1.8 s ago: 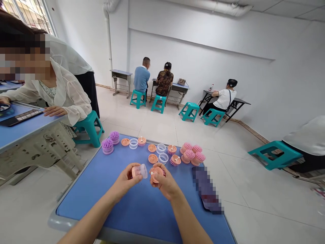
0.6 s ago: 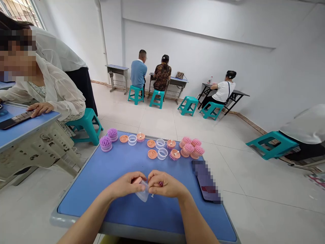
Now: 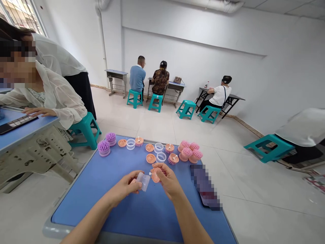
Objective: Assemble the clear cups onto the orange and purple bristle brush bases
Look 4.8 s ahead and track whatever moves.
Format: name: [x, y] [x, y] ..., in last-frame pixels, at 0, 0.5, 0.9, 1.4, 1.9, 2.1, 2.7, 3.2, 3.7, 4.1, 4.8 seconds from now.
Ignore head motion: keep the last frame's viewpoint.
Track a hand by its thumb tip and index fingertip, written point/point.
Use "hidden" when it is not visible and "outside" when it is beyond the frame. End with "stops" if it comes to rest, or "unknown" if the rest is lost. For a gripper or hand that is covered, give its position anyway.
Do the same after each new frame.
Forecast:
pink bristle brush base: [156, 175] [157, 172] [150, 176] stops
clear plastic cup: [143, 181] [138, 171] [140, 176] [142, 175] [140, 174] [141, 175] stops
orange round lid: [134, 182] [127, 175] [130, 178] [130, 180] [129, 180] [129, 180] [128, 180] [131, 181] [130, 180] [129, 179] [132, 181]
left hand: [143, 183]/[145, 175] [138, 175]/[138, 166] [141, 180]/[141, 169] [142, 182]/[141, 168] [140, 174]/[140, 179] [140, 174]/[139, 181] [142, 179]/[143, 177] [142, 182]/[141, 170] stops
right hand: [154, 170]/[152, 167] [151, 179]/[154, 165] [144, 186]/[146, 170] [146, 179]/[146, 167] [147, 186]/[146, 170] [147, 184]/[148, 167] [144, 187]/[144, 170] [151, 173]/[145, 168] [153, 173]/[148, 166] [152, 172]/[147, 166] [145, 182]/[144, 170]

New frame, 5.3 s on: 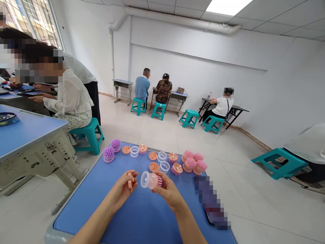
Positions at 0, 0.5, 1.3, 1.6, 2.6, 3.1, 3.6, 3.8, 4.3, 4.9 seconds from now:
pink bristle brush base: [156, 181] [154, 184] [155, 188] [156, 188] [155, 188] [158, 193] [154, 186] [149, 189] [98, 170] [98, 167]
clear plastic cup: [147, 180] [145, 184] [146, 186] [148, 187] [149, 190] [152, 192] [147, 187] [141, 193] [98, 177] hidden
orange round lid: [131, 182] [136, 182] [140, 186] [142, 188] [143, 190] [145, 193] [141, 189] [136, 196] [98, 179] [100, 174]
left hand: [135, 176]/[135, 172] [138, 178]/[143, 173] [143, 188]/[147, 175] [146, 195]/[148, 180] [144, 199]/[148, 180] [147, 200]/[151, 183] [144, 196]/[148, 180] [140, 200]/[149, 185] [101, 176]/[97, 168] [121, 174]/[121, 165]
right hand: [154, 188]/[153, 173] [149, 193]/[149, 176] [150, 197]/[148, 177] [150, 191]/[147, 181] [152, 182]/[150, 190] [155, 179]/[150, 186] [150, 190]/[148, 183] [146, 193]/[145, 179] [148, 191]/[146, 180] [151, 189]/[147, 182]

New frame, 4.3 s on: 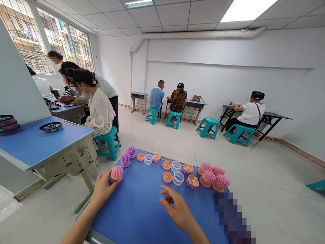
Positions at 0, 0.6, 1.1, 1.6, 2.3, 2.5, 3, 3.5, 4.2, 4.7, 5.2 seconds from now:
orange brush base with purple-pink bristles: [156, 157] [156, 157] [156, 157] [157, 160] [159, 192] [159, 192] [161, 191] [168, 186] [170, 188] [168, 193] [162, 198]
clear plastic cup: [148, 159] [148, 159] hidden hidden [153, 196] [153, 196] [143, 191] [154, 180] [155, 185] [155, 187] [153, 195]
left hand: [119, 178]/[116, 171] [136, 177]/[136, 169] [160, 159]/[159, 149] [157, 164]/[158, 156] [155, 195]/[158, 184] [155, 195]/[158, 182] [144, 194]/[145, 182] [158, 183]/[156, 172] [155, 190]/[156, 181] [158, 194]/[157, 182] [159, 196]/[158, 196]
right hand: [161, 199]/[159, 187] [164, 196]/[160, 189] [164, 196]/[160, 190] [165, 195]/[160, 188] [156, 200]/[158, 181] [155, 202]/[158, 184] [155, 201]/[158, 183] [161, 193]/[165, 177] [164, 193]/[169, 181] [159, 201]/[164, 183] [155, 208]/[156, 187]

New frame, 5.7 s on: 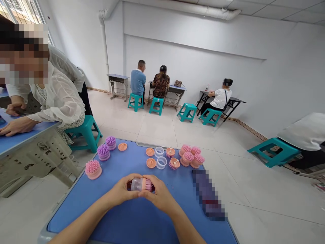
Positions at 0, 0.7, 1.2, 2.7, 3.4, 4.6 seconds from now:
orange brush base with purple-pink bristles: [147, 185] [147, 186] [144, 182] [152, 183] [145, 184] [156, 176]
clear plastic cup: [137, 185] [138, 185] [136, 183] [144, 181] [138, 180] [149, 172]
orange round lid: [122, 146] [122, 146] [122, 146] [122, 146] [122, 146] [137, 159]
left hand: [143, 194]/[145, 181] [142, 193]/[144, 178] [141, 190]/[143, 177] [146, 193]/[145, 167] [136, 158]/[140, 155] [136, 162]/[139, 156]
right hand: [140, 191]/[140, 179] [148, 179]/[143, 183] [146, 185]/[144, 174] [148, 176]/[147, 175] [146, 189]/[143, 175] [150, 180]/[151, 165]

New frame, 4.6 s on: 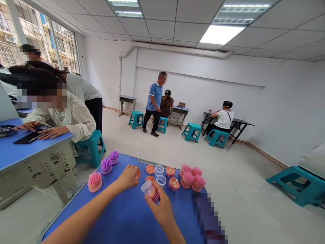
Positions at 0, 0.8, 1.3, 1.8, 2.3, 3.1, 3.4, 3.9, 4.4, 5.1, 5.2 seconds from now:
orange brush base with purple-pink bristles: [154, 193] [151, 200] [153, 199] [155, 199] [155, 200] [155, 200] [153, 200] [154, 196] [152, 194] [151, 194] [151, 196]
clear plastic cup: [147, 188] [143, 196] [144, 194] [145, 196] stops
orange round lid: [138, 175] [137, 194] [139, 192] [140, 193] [140, 194] [142, 196] [142, 194] [140, 195] [140, 195] [138, 196] [138, 198]
left hand: [136, 178]/[140, 171] [141, 205]/[144, 188] [140, 203]/[143, 186] [141, 205]/[144, 187] [141, 204]/[146, 188] [142, 207]/[147, 190] [144, 203]/[146, 190] [141, 202]/[145, 189] [140, 203]/[145, 188] [142, 207]/[145, 188] [142, 209]/[145, 189]
right hand: [148, 197]/[150, 181] [146, 209]/[145, 193] [148, 206]/[146, 189] [151, 205]/[147, 190] [151, 206]/[147, 190] [150, 206]/[147, 189] [148, 207]/[145, 190] [151, 192]/[149, 182] [147, 195]/[147, 189] [146, 197]/[147, 189] [147, 192]/[147, 196]

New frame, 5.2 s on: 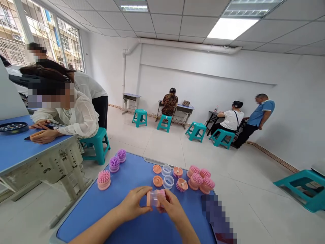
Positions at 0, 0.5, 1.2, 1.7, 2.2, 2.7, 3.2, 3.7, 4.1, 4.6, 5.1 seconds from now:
orange brush base with purple-pink bristles: [161, 197] [161, 196] [161, 204] [161, 201] [161, 198] [160, 199] [158, 195] [160, 198] [159, 195] [161, 197] [168, 196]
clear plastic cup: [154, 198] [155, 196] [154, 200] [154, 198] [153, 197] [152, 197] [151, 195] [151, 196] [151, 194] [153, 197] [150, 188]
orange round lid: [148, 199] [149, 196] [148, 200] [148, 199] [148, 196] [147, 197] [146, 195] [146, 196] [145, 194] [147, 195] [145, 190]
left hand: [151, 210]/[154, 190] [150, 207]/[154, 188] [149, 209]/[156, 191] [149, 208]/[154, 190] [150, 206]/[153, 187] [147, 205]/[153, 188] [147, 202]/[152, 187] [150, 199]/[152, 195] [149, 199]/[151, 190] [150, 202]/[151, 190] [149, 185]/[149, 191]
right hand: [157, 193]/[156, 196] [159, 193]/[155, 188] [160, 189]/[156, 203] [160, 191]/[155, 192] [158, 196]/[156, 188] [157, 194]/[154, 196] [158, 195]/[156, 191] [154, 210]/[157, 192] [157, 206]/[157, 186] [156, 206]/[157, 184] [164, 202]/[162, 186]

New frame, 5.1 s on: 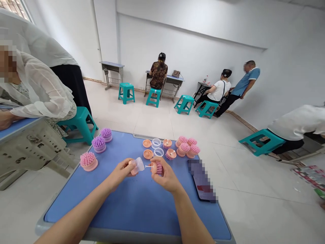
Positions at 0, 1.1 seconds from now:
orange brush base with purple-pink bristles: [157, 169] [154, 187]
clear plastic cup: [139, 165] [138, 187]
orange round lid: [133, 167] [130, 183]
left hand: [137, 162]/[138, 166] [141, 170]/[140, 178]
right hand: [153, 175]/[150, 161] [156, 200]/[143, 186]

